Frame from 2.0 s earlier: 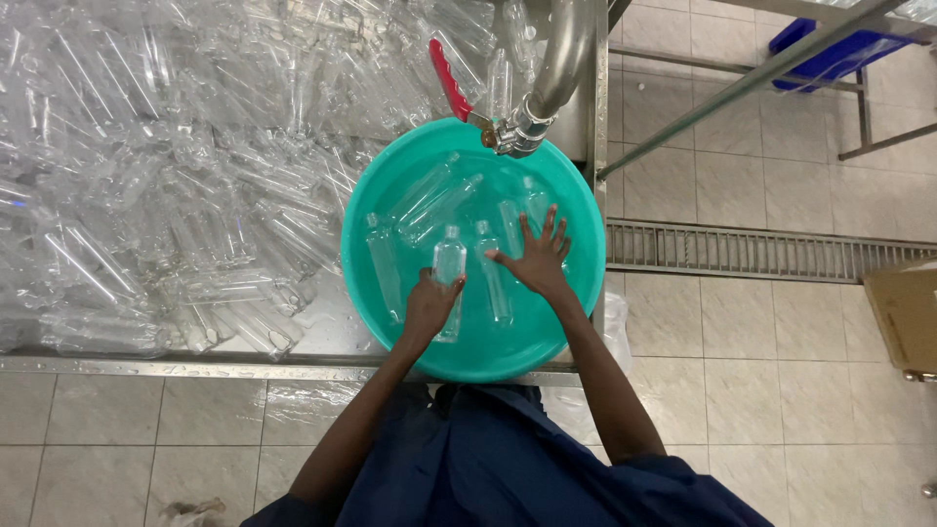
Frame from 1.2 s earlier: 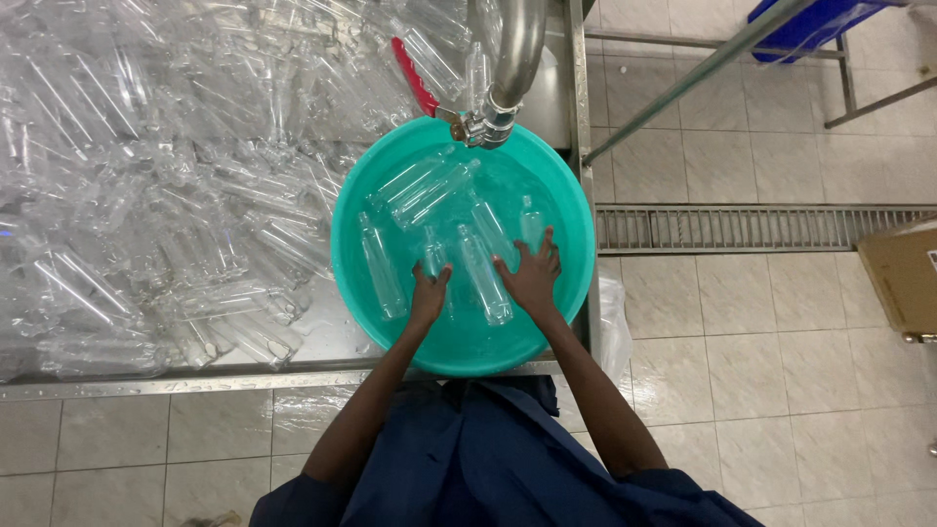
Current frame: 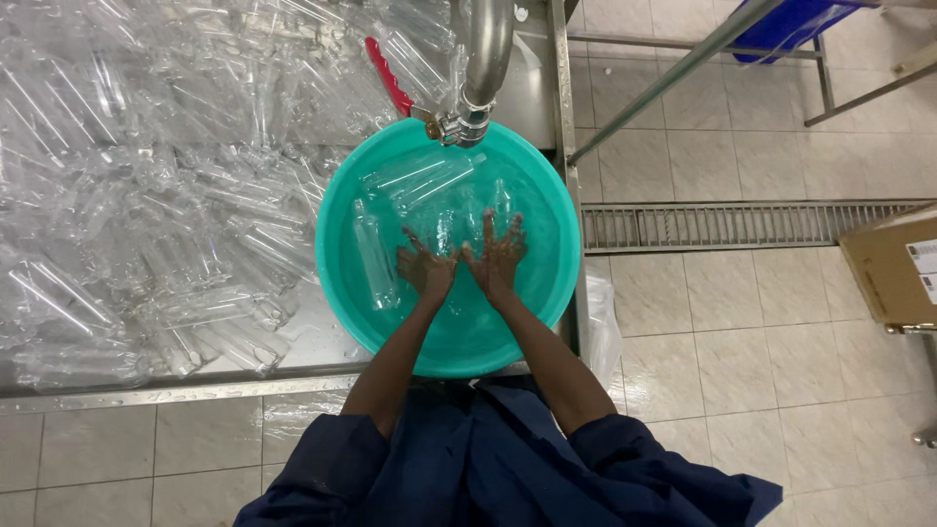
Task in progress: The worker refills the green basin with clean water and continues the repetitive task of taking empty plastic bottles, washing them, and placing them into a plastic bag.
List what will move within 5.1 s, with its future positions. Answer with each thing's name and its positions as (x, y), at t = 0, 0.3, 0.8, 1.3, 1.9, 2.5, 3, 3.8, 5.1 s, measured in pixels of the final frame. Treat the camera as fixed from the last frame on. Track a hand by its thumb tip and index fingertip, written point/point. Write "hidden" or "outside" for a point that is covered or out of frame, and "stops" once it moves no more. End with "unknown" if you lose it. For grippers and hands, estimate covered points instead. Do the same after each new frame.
bunch of clear plastic bottles: (463, 237) (460, 238) (463, 240) (463, 241) (463, 243) (452, 256) (455, 277) (440, 280) (441, 319)
left hand: (466, 245)/(398, 226) (453, 241)/(389, 220) (465, 243)/(398, 231) (465, 240)/(406, 214) (472, 239)/(409, 211) (446, 240)/(440, 233) (430, 282)/(431, 235) (414, 246)/(395, 251) (423, 285)/(394, 286)
right hand: (460, 241)/(491, 202) (457, 242)/(493, 204) (455, 242)/(493, 204) (453, 247)/(493, 204) (448, 247)/(490, 221) (485, 250)/(480, 222) (514, 321)/(462, 262) (465, 270)/(449, 277) (474, 333)/(461, 301)

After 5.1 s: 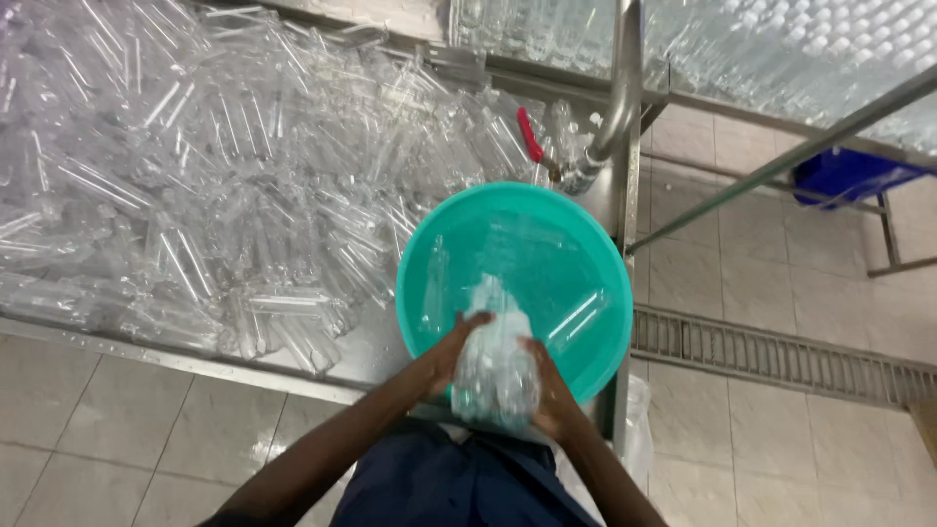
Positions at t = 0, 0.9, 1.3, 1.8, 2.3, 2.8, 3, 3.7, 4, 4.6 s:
bunch of clear plastic bottles: (495, 359) (525, 368) (530, 384) (557, 371) (531, 390) (394, 346) (303, 327) (238, 217) (238, 217) hidden
left hand: (490, 322)/(457, 323) (521, 343)/(487, 328) (526, 361)/(522, 333) (548, 366)/(525, 322) (510, 348)/(526, 333) (364, 322)/(368, 303) (288, 303)/(278, 308) (213, 213)/(152, 189) (199, 239)/(152, 220) (311, 279)/(283, 245)
right hand: (527, 374)/(517, 347) (563, 365)/(543, 362) (547, 430)/(561, 360) (582, 425)/(581, 347) (551, 405)/(562, 367) (429, 337)/(443, 321) (349, 379)/(329, 321) (268, 250)/(287, 203) (282, 271)/(300, 226) (592, 358)/(590, 325)

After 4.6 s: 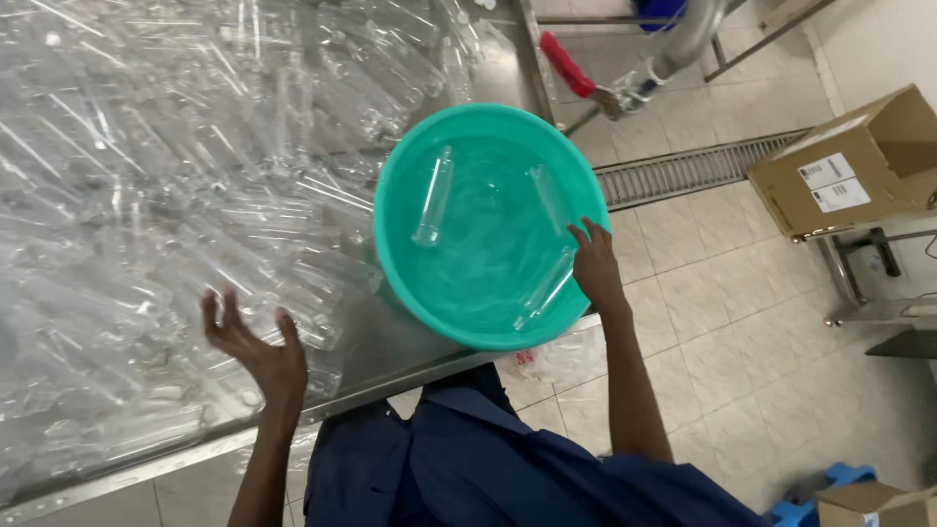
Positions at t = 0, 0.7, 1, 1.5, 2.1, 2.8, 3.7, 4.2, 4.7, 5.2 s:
clear plastic bottle: (435, 198) (435, 198) (450, 186) (471, 261) (490, 239) (462, 227) (444, 223) stops
clear plastic bottle: (549, 199) (549, 199) (552, 192) (559, 209) (516, 215) (509, 220) (502, 216) stops
clear plastic bottle: (546, 288) (587, 208) (563, 233) (567, 192) (540, 226) (533, 205) stops
left hand: (283, 317)/(228, 296) (470, 218)/(458, 178) (469, 217)/(453, 177) (492, 255)/(469, 262) (518, 223)/(491, 229) (497, 217)/(459, 203) (478, 215)/(424, 206) (477, 218)/(437, 195) stops
right hand: (579, 258)/(567, 230) (572, 222)/(562, 200) (558, 230)/(531, 236) (559, 249)/(518, 208) (492, 250)/(519, 194) (480, 238)/(512, 191) (473, 235)/(508, 185) stops

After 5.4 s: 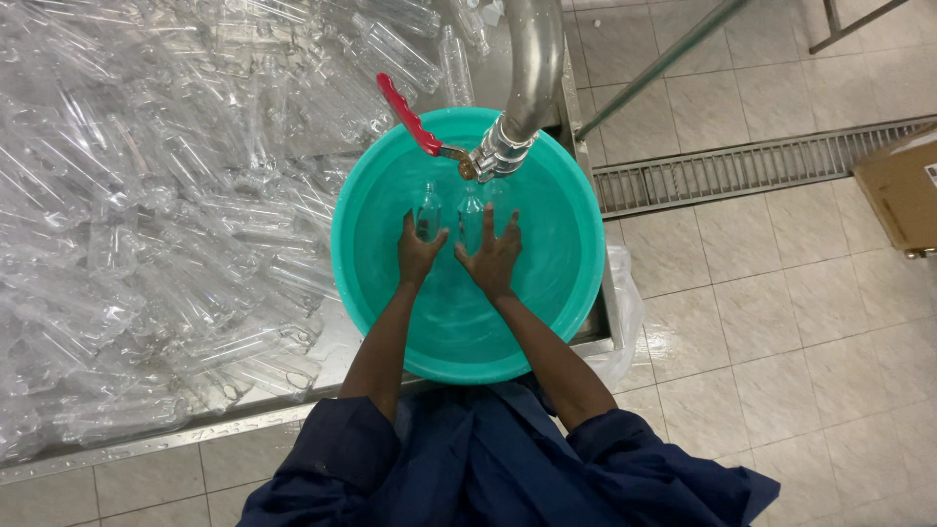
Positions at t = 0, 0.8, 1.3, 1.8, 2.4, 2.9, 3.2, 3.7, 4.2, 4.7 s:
clear plastic bottle: (427, 228) (435, 230) (454, 258) (425, 264) (437, 246) (450, 247) (453, 245) (460, 248) (453, 278) (431, 263)
clear plastic bottle: (471, 230) (473, 229) (479, 261) (480, 295) (487, 333) (503, 334) (501, 330) (512, 322) (499, 278) (455, 272)
clear plastic bottle: (498, 222) (495, 227) (494, 258) (526, 302) (545, 334) (553, 343) (548, 346) (560, 342) (527, 301) (475, 264)
left hand: (454, 223)/(418, 197) (468, 223)/(425, 207) (468, 248)/(472, 244) (457, 284)/(441, 242) (473, 271)/(445, 218) (478, 272)/(458, 224) (482, 272)/(464, 220) (483, 274)/(464, 226) (477, 285)/(476, 258) (447, 237)/(455, 238)
right hand: (453, 244)/(491, 196) (449, 244)/(490, 195) (492, 256)/(488, 241) (536, 294)/(499, 297) (568, 339)/(485, 315) (564, 364)/(524, 299) (548, 385)/(529, 297) (551, 377)/(540, 286) (521, 322)/(530, 256) (503, 325)/(490, 333)

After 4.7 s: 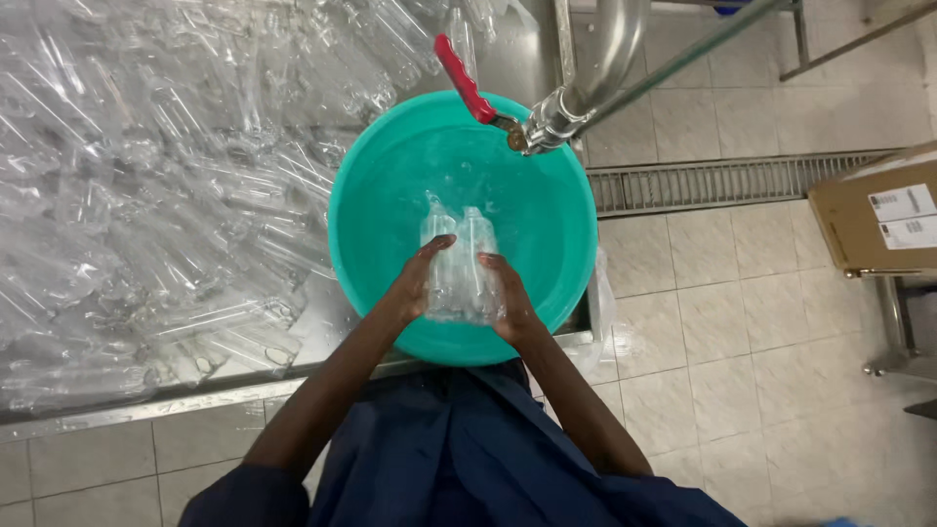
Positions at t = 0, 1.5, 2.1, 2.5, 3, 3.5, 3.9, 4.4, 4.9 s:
clear plastic bottle: (439, 263) (441, 313) (447, 330) (397, 317) (400, 332) (329, 349) (121, 397) outside hidden
clear plastic bottle: (461, 274) (466, 318) (477, 340) (441, 322) (449, 332) (373, 335) (171, 379) outside hidden
clear plastic bottle: (480, 268) (491, 329) (505, 285) (481, 251) (484, 241) (502, 233) (496, 248) (473, 285) (505, 292)
left hand: (459, 239)/(463, 241) (442, 315)/(452, 298) (450, 303)/(481, 321) (386, 295)/(437, 301) (378, 307)/(436, 312) (291, 332)/(348, 317) (29, 434)/(130, 355) outside outside
right hand: (504, 329)/(488, 336) (507, 337)/(489, 312) (486, 311)/(507, 267) (454, 274)/(493, 232) (460, 264)/(484, 237) (486, 242)/(521, 209) (495, 255)/(491, 239) (494, 276)/(477, 268) (515, 297)/(497, 286)

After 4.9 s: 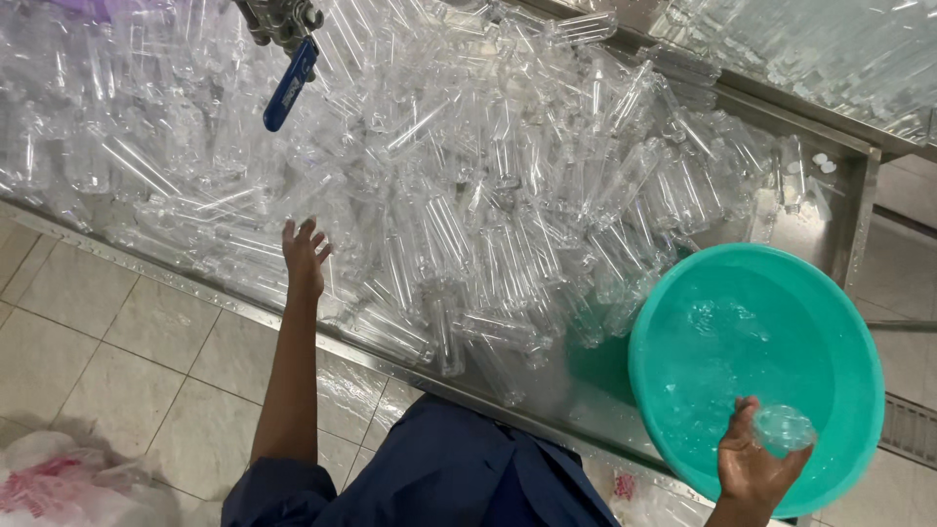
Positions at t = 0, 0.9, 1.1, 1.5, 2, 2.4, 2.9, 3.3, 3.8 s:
clear plastic bottle: (780, 429) (511, 197) (488, 191) (488, 191) hidden hidden hidden hidden hidden
translucent plastic bag with red print: (703, 502) (703, 502) (703, 502) (703, 502) (703, 502) (703, 502) (703, 502) (703, 502) (721, 465)
left hand: (313, 221)/(289, 222) (308, 286)/(268, 279) (302, 295)/(250, 297) (293, 291)/(236, 294) (558, 294)/(552, 260) (650, 431)/(661, 408) outside outside (805, 524)/(795, 509)
right hand: (814, 444)/(755, 416) (499, 223)/(552, 180) (477, 220)/(514, 167) (532, 288)/(544, 250) (735, 418)/(781, 414) outside outside outside outside

